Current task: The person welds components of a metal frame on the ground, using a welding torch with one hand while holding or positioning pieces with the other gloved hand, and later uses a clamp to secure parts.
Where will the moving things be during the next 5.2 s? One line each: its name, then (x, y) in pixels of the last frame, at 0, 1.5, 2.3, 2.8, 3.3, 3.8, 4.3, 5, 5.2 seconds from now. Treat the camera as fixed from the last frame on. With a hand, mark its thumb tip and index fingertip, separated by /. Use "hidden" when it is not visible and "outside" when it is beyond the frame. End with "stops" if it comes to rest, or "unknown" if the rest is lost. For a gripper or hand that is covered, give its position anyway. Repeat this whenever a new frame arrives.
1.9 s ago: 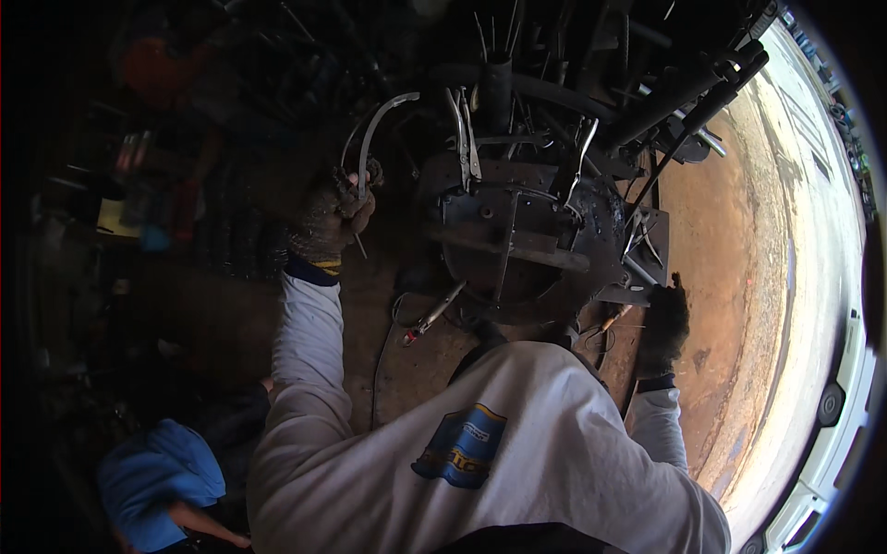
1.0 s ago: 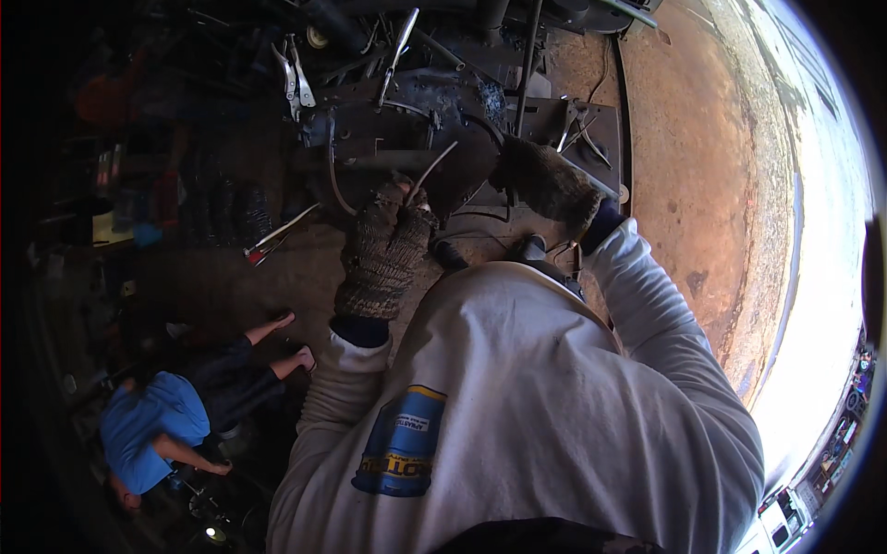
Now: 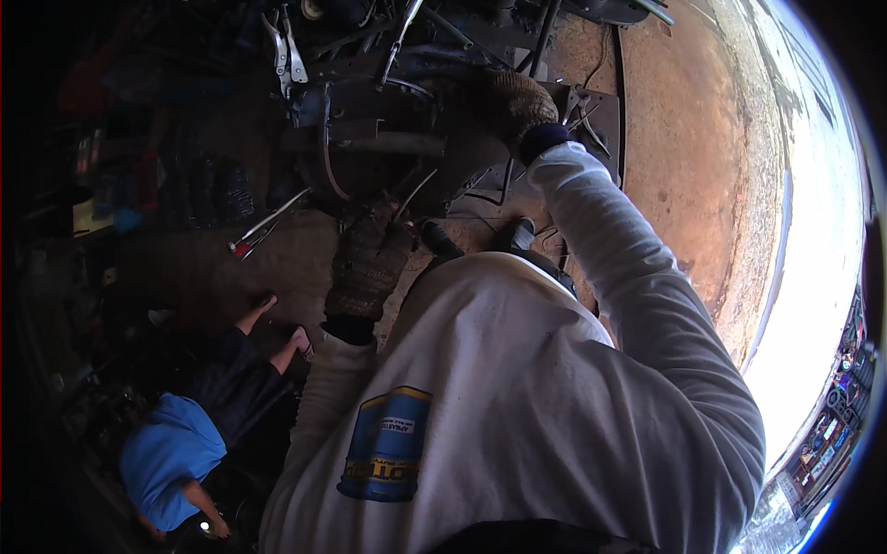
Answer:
curved flat steel strip: (414, 193) (406, 215) (405, 213) (417, 204) (415, 207) (418, 201) (423, 141) (493, 103) (500, 81)
dark curved steel piece: (446, 60) (452, 69) (449, 68) (453, 70) (450, 73) (452, 71) (459, 83) stops
left hand: (400, 226)/(400, 215) (396, 246)/(395, 233) (395, 246)/(394, 231) (406, 243)/(402, 237) (407, 247)/(403, 242) (404, 239)/(404, 229) (425, 194)/(424, 171) (484, 168)/(487, 142) (447, 205)/(447, 184)
right hand: (470, 96)/(472, 85) (478, 113)/(481, 102) (481, 122)/(485, 100) (467, 108)/(472, 103) (470, 109)/(471, 103) (465, 110)/(471, 105) (470, 200)/(469, 158) (523, 175)/(530, 155) (528, 147)/(526, 131)

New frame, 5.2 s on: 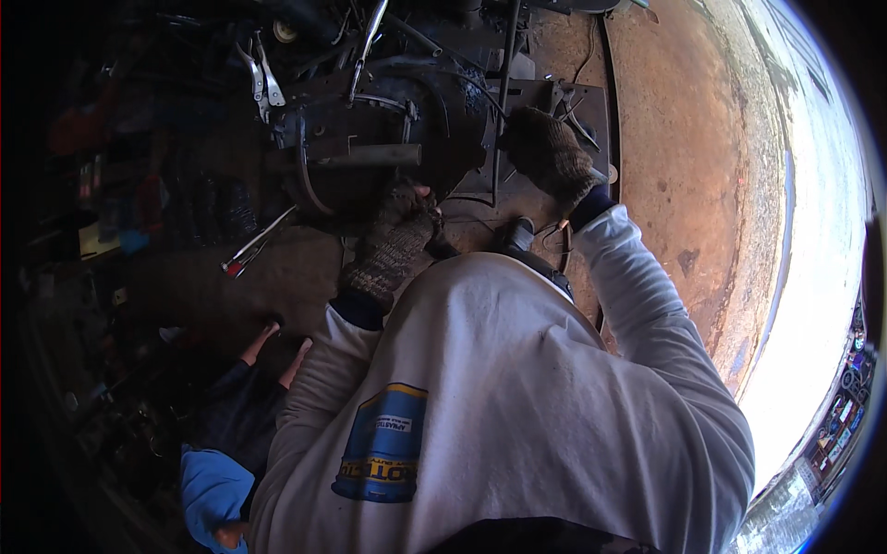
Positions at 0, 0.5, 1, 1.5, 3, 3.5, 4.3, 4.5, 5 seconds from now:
curved flat steel strip: (474, 84) (452, 82) (447, 92) (447, 96) (446, 92) (469, 78) (358, 209) (263, 151) (307, 168)
left hand: (429, 213)/(429, 192) (399, 248)/(397, 232) (400, 248)/(401, 236) (392, 251)/(392, 239) (396, 255)/(394, 243) (401, 254)/(396, 242) (332, 261)/(338, 238) (272, 194)/(280, 179) (297, 155)/(308, 152)
right hand: (508, 148)/(505, 132) (483, 137)/(481, 133) (468, 140)/(466, 123) (473, 159)/(475, 150) (474, 145)/(475, 132) (499, 141)/(493, 130) (388, 130)/(331, 113) (355, 84)/(343, 48) (421, 220)/(423, 191)

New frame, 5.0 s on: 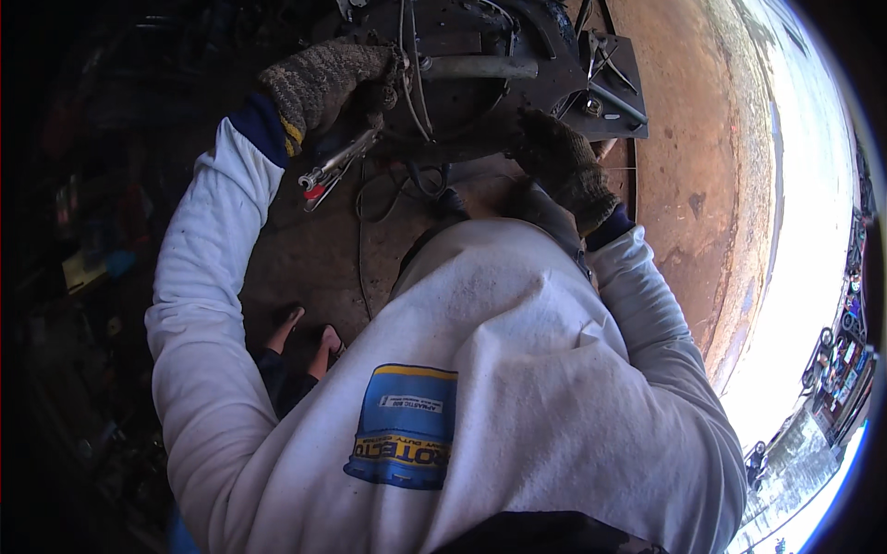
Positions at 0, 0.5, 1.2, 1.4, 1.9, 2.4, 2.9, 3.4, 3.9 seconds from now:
curved flat steel strip: (405, 69) (397, 57) (404, 69) (402, 70) (400, 66) (400, 63) (398, 54) (393, 55) (386, 71)
left hand: (395, 52)/(403, 53) (400, 76)/(406, 79) (404, 84)/(409, 84) (403, 84)/(409, 81) (404, 85)/(409, 82) (397, 84)/(395, 86) (394, 83)/(394, 83) stops
right hand: (514, 142)/(513, 113) (484, 151)/(473, 130) (523, 155)/(526, 125) (531, 155)/(530, 134) (522, 157)/(526, 129) (465, 141)/(474, 113) (412, 125)/(416, 107) (442, 121)/(449, 87) (456, 141)/(464, 91)

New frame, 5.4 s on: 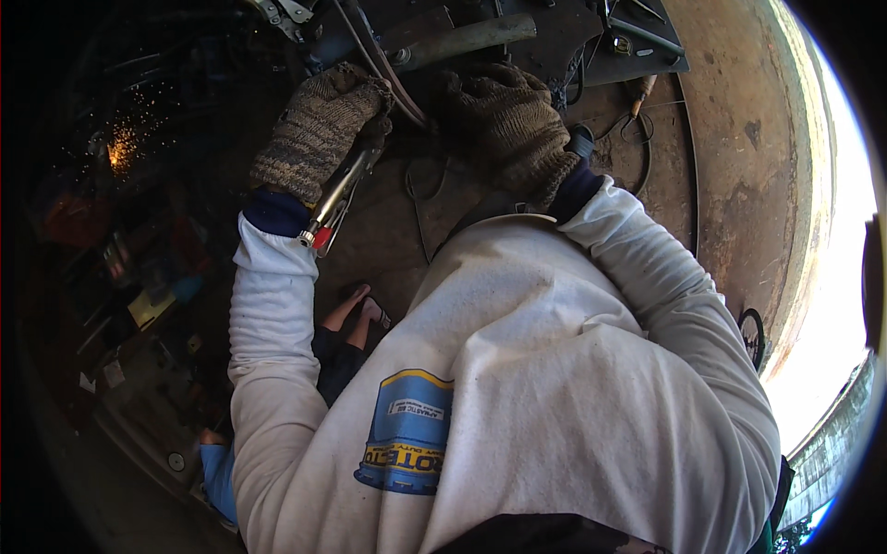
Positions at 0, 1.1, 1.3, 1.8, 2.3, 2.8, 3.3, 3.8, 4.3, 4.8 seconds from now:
left hand: (379, 85)/(386, 93) (373, 94)/(369, 98) (373, 93)/(369, 99) (372, 94)/(372, 93) (375, 93)/(374, 93) (378, 89)/(374, 93) (379, 89)/(378, 90) (375, 89)/(370, 91) (374, 92)/(372, 96) (374, 90)/(377, 98)
right hand: (453, 124)/(446, 79) (572, 132)/(569, 99) (571, 133)/(568, 97) (563, 133)/(565, 106) (574, 138)/(570, 108) (574, 141)/(569, 109) (575, 144)/(571, 114) (572, 151)/(570, 125) (570, 151)/(572, 130) (572, 146)/(576, 122)

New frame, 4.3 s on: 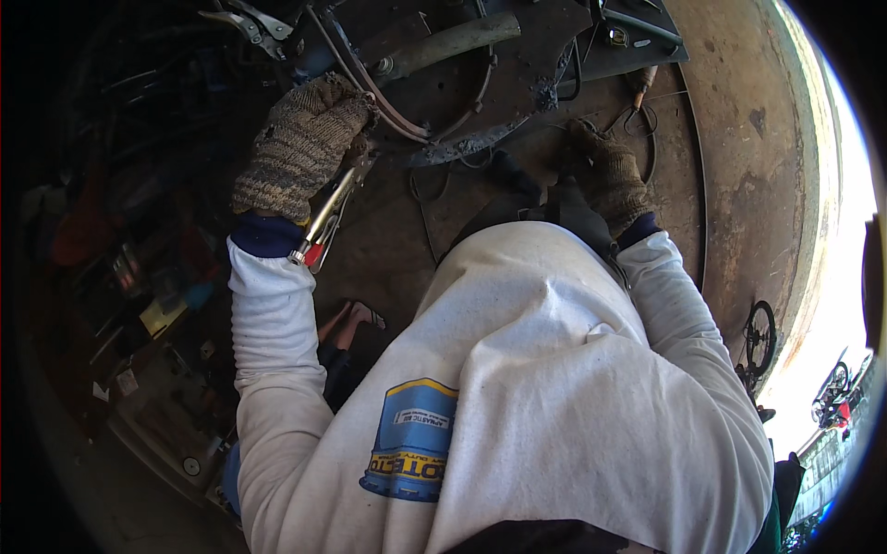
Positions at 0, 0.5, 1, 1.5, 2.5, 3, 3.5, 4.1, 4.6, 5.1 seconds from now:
curved flat steel strip: (358, 83) (352, 79) (345, 81) (353, 78) (351, 71) (351, 79) (354, 87) (371, 113) (361, 91) (356, 89)
left hand: (361, 103)/(360, 106) (360, 101)/(365, 108) (357, 102)/(365, 111) (364, 102)/(370, 111) (367, 102)/(363, 103) (361, 101)/(359, 106) (367, 99)/(362, 109) stops
right hand: (569, 150)/(570, 128) (571, 145)/(574, 120) (567, 143)/(570, 114) (555, 139)/(549, 120) (432, 139)/(425, 117) (505, 137)/(504, 92) outside unknown

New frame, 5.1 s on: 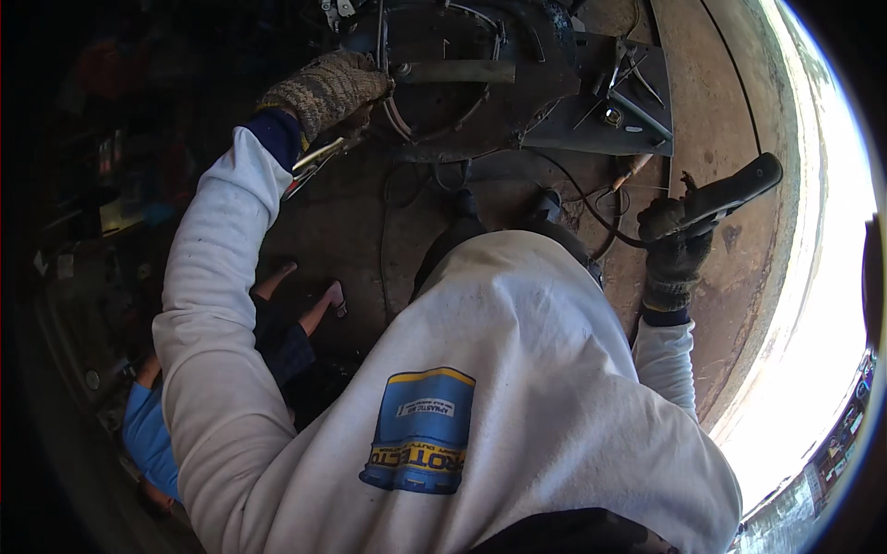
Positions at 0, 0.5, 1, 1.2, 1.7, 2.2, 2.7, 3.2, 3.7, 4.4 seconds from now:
curved flat steel strip: (381, 76) (399, 81) (389, 89) (393, 88) (394, 111) stops
black welding torch with cable: (721, 195) (620, 247) (600, 265) (597, 266) (564, 293) (561, 296) stops
left hand: (390, 83)/(379, 92) (398, 82)/(391, 63) (378, 85)/(395, 69) (367, 80)/(387, 65) (403, 91)/(418, 75) (379, 80)/(412, 76) (379, 80)/(410, 78) (378, 79)/(408, 82) (379, 79)/(409, 77) (382, 77)/(413, 76)
right hand: (674, 214)/(683, 192) (570, 262)/(593, 247) (556, 278)/(575, 261) (558, 279)/(578, 264) (515, 299)/(537, 291) (510, 304)/(536, 290) (514, 304)/(538, 290) (513, 303)/(536, 291) (512, 301)/(534, 291) (510, 308)/(538, 294)

